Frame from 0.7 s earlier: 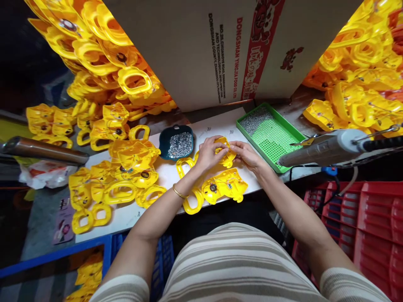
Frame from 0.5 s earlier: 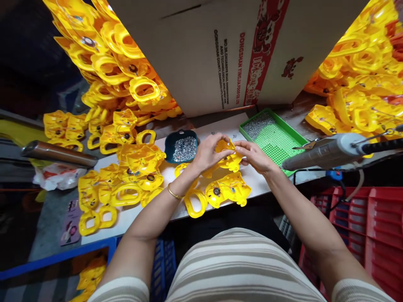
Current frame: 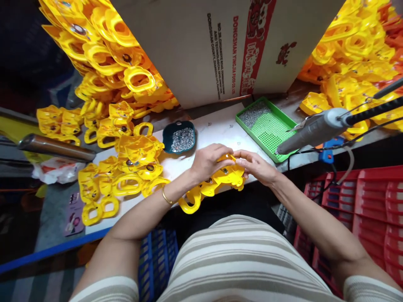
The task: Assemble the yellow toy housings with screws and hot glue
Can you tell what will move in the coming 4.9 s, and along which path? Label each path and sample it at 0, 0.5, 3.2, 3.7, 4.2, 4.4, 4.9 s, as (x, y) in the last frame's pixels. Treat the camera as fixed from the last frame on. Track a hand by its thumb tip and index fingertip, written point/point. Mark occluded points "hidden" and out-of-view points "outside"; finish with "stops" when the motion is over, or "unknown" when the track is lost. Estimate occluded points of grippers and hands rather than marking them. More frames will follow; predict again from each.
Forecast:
yellow toy housing: (149, 167) (149, 167) (149, 167) (136, 178) (158, 176) (200, 170) (239, 159)
yellow toy housing: hidden hidden hidden hidden hidden (202, 175) (207, 162)
small round toy speaker: (150, 167) (150, 167) (150, 167) (171, 169) (192, 170) (200, 171) (238, 160)
left hand: (238, 161)/(233, 152) (206, 188)/(204, 180) (209, 186)/(210, 179) unknown
right hand: (235, 159)/(229, 157) (240, 160)/(236, 158) (202, 178)/(203, 172) (135, 196)/(152, 191) (176, 203)/(174, 197) (213, 190)/(205, 184) (251, 179)/(248, 174)

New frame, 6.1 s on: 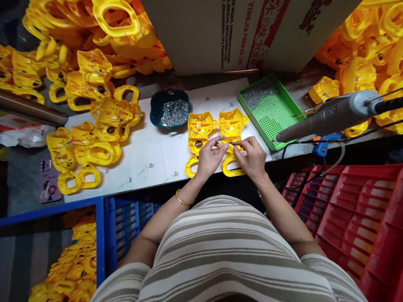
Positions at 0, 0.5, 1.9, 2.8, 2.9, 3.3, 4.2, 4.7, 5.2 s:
left hand: (229, 145)/(226, 139) (230, 147)/(228, 146) (228, 151)/(223, 136) (234, 145)/(224, 127) (233, 148)/(226, 134) (205, 139)/(206, 133) (238, 169)/(240, 159) (234, 174)/(239, 170) (233, 174)/(239, 170)
right hand: (235, 147)/(234, 144) (231, 152)/(229, 144) (232, 144)/(233, 140) (239, 144)/(234, 141) (240, 144)/(235, 140) (244, 147)/(240, 143) (240, 144)/(240, 143) (239, 149)/(236, 149) (238, 155)/(235, 150)

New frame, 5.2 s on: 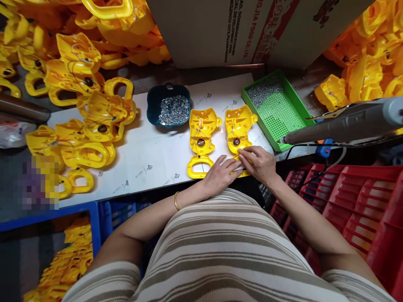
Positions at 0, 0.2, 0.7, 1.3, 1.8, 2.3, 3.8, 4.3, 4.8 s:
yellow toy housing: (201, 143) (201, 143) (199, 144) (197, 147) (193, 153) stops
small round toy speaker: (201, 143) (201, 143) (200, 143) (202, 146) (204, 148) (206, 153) (210, 157) (206, 154) (206, 153)
left hand: (236, 176)/(241, 171) (237, 175)/(242, 171) (200, 154)/(195, 145) (199, 144)/(199, 142) (198, 145)/(197, 141) (202, 150)/(199, 146) (206, 161)/(207, 158) (204, 157)/(203, 158) (199, 155)/(199, 156)
right hand: (241, 156)/(238, 151) (243, 163)/(239, 152) (225, 158)/(222, 151) (209, 150)/(207, 147) (202, 154)/(206, 146) (207, 150)/(209, 144) (199, 149)/(203, 154) (206, 155)/(207, 147) (206, 155)/(206, 150)

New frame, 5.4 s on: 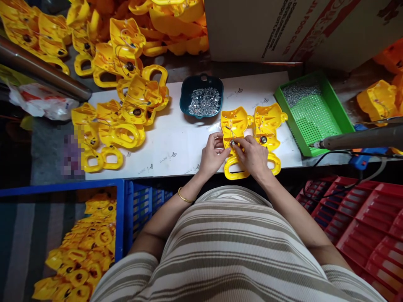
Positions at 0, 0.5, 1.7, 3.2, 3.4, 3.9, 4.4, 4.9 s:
left hand: (230, 150)/(223, 138) (227, 150)/(223, 126) (229, 147)/(221, 122) (232, 145)/(220, 121) (231, 145)/(222, 123) (228, 144)/(227, 126) (228, 146)/(221, 126) (233, 145)/(225, 129)
right hand: (234, 145)/(234, 141) (233, 145)/(232, 141) (233, 143)/(231, 138) (236, 141)/(238, 142) (238, 140)/(239, 142) (250, 133)/(248, 127) (236, 142)/(235, 141) (234, 145)/(231, 137)

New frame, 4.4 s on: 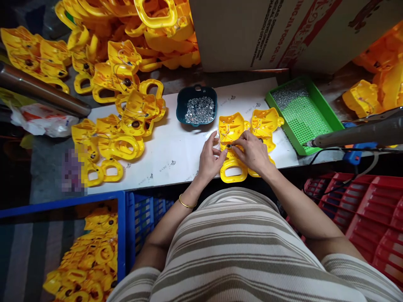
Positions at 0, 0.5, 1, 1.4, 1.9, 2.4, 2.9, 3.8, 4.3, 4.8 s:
small round toy speaker: (229, 147) (230, 148) (232, 146) (232, 147) (240, 146) (233, 149) (229, 148) stops
left hand: (226, 151)/(217, 132) (230, 150)/(222, 135) (223, 150)/(219, 137) (218, 152)/(216, 131) (230, 143)/(232, 125) (233, 136)/(231, 135) (227, 153)/(220, 133) (225, 153)/(219, 130) (227, 153)/(221, 129) (218, 157)/(215, 150)
right hand: (233, 147)/(232, 146) (231, 149)/(228, 143) (233, 149)/(232, 145) (234, 150)/(233, 146) (241, 147)/(240, 144) (236, 151)/(235, 148) (231, 150)/(232, 146) (231, 150)/(230, 146) (233, 151)/(231, 149) (238, 150)/(233, 145)

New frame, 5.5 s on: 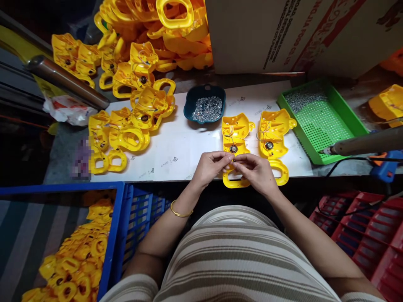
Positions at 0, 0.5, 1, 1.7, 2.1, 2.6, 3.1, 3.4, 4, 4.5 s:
yellow toy housing: (235, 149) (235, 149) (235, 149) (234, 151) (235, 151) (235, 151) (235, 159) stops
small round toy speaker: (234, 149) (234, 149) (234, 149) (234, 149) (234, 149) (234, 149) (233, 158) stops
left hand: (235, 157)/(234, 157) (232, 153)/(230, 157) (237, 155)/(236, 156) (231, 165)/(226, 161) (237, 174)/(232, 168) (236, 174)/(232, 169) (233, 181)/(228, 178) (229, 173)/(223, 168) (227, 147)/(231, 138) (232, 144)/(232, 138)
right hand: (233, 163)/(231, 161) (240, 156)/(238, 153) (238, 159)/(237, 158) (243, 158)/(241, 159) (239, 159)/(238, 159) (239, 173)/(236, 162) (243, 157)/(243, 151) (236, 151)/(232, 144) (244, 142)/(238, 138) (240, 141)/(240, 142)

